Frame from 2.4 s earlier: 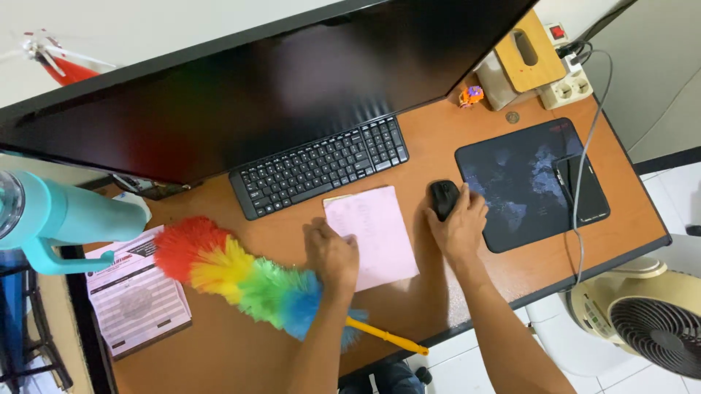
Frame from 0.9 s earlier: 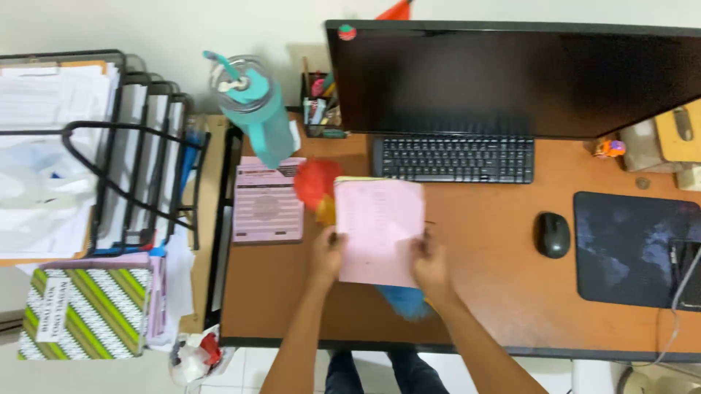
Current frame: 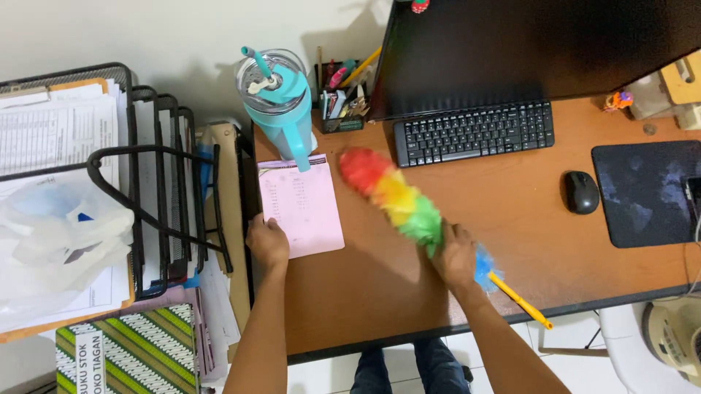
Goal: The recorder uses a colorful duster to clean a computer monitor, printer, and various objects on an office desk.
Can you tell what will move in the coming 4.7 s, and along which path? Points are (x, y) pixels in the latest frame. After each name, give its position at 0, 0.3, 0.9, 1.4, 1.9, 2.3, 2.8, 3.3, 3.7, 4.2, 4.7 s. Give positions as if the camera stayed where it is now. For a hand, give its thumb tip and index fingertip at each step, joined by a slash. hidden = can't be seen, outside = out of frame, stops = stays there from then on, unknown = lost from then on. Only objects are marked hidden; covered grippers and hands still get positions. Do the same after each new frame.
rainbow feather duster: (422, 221) (429, 234) (435, 241) (416, 242) (441, 244) (534, 205) (480, 301) (450, 310) (427, 293) (422, 253) (374, 245)
black computer mouse: (580, 192) (580, 192) (588, 185) (547, 121) (569, 122) stops
left hand: (270, 221)/(267, 216) (265, 219)/(257, 212) (402, 247)/(398, 230) (458, 241)/(461, 225) (429, 261)/(439, 238) (486, 247)/(511, 226) (430, 298)/(434, 273) (403, 326)/(402, 300) (396, 332)/(388, 309) (391, 332)/(375, 312) (373, 350)/(348, 337)
right hand: (431, 246)/(443, 221) (445, 252)/(451, 225) (564, 198)/(609, 180) (534, 139)/(557, 118) (513, 243)/(512, 224) (548, 271)/(552, 259) (541, 335)/(533, 313) (510, 338)/(500, 319) (486, 311)/(473, 289) (481, 301)/(464, 277) (435, 272)/(419, 254)

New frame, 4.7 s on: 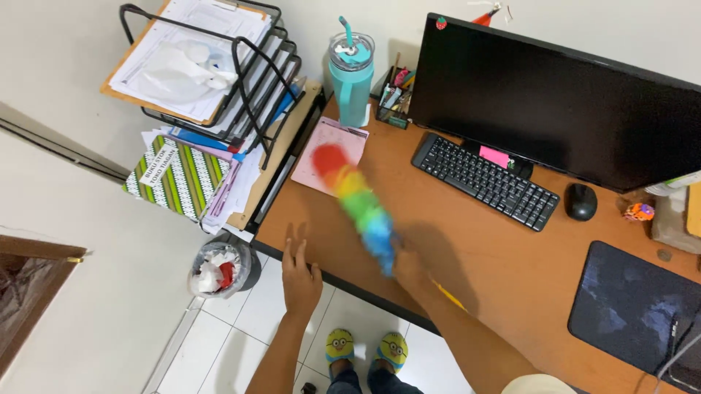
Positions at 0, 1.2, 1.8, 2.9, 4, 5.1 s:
rainbow feather duster: (365, 210) (432, 123) (497, 169) (590, 237) outside (504, 82)
left hand: (314, 264)/(303, 240) (364, 195)/(366, 179) (390, 152)/(399, 136) (491, 106)/(527, 66) (426, 63)/(443, 33) (379, 16)/(392, 9)
right hand: (398, 260)/(394, 240) (451, 214)/(455, 184) (482, 257)/(493, 239) (557, 282)/(566, 270) outside (619, 103)/(595, 85)

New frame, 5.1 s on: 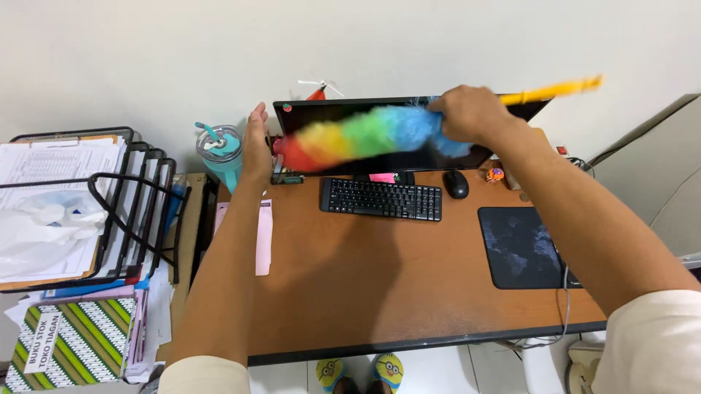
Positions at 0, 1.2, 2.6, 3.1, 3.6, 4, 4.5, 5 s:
rainbow feather duster: (375, 131) (320, 235) (380, 276) (294, 273) (215, 206) (105, 172) (142, 164) (146, 269)
pink handwritten paper pad: (256, 239) (256, 239) (215, 252) (168, 254) stops
white plastic bag: (46, 232) (46, 232) (46, 232) (46, 232) (46, 232) (46, 232) (76, 232) (35, 249)
left hand: (253, 115)/(261, 103) (261, 239)/(265, 236) (240, 286)/(233, 282) (249, 290)/(242, 270) (210, 286)/(207, 259) (81, 257)/(45, 230) (98, 256)/(92, 249) (74, 254)/(29, 245)
right hand: (452, 122)/(432, 114) (360, 250)/(362, 250) (395, 335)/(397, 327) (331, 326)/(329, 311) (248, 252)/(244, 243) (163, 185)/(166, 181) (196, 193)/(194, 188) (210, 294)/(202, 275)

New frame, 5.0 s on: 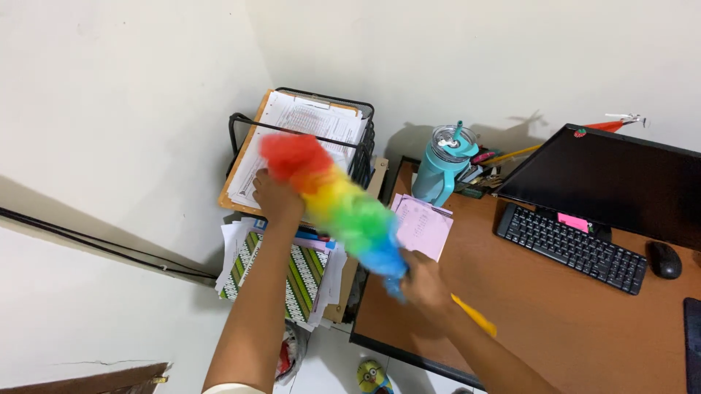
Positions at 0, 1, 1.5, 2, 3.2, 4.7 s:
rainbow feather duster: (359, 221) (316, 213) (401, 232) (457, 230) (374, 312) (405, 184)
white plastic bag: (291, 173) (227, 181) (289, 184) (326, 161) (319, 149) (319, 149)
left hand: (305, 185)/(280, 166) (221, 190)/(217, 184) (280, 184)/(270, 180) (320, 157)/(295, 160) (260, 229)/(257, 232) (279, 298)/(280, 289)
right hand: (409, 268)/(404, 247) (355, 254)/(352, 245) (456, 291)/(445, 285) (490, 306)/(481, 301) (430, 332)/(425, 304) (418, 225)/(416, 223)

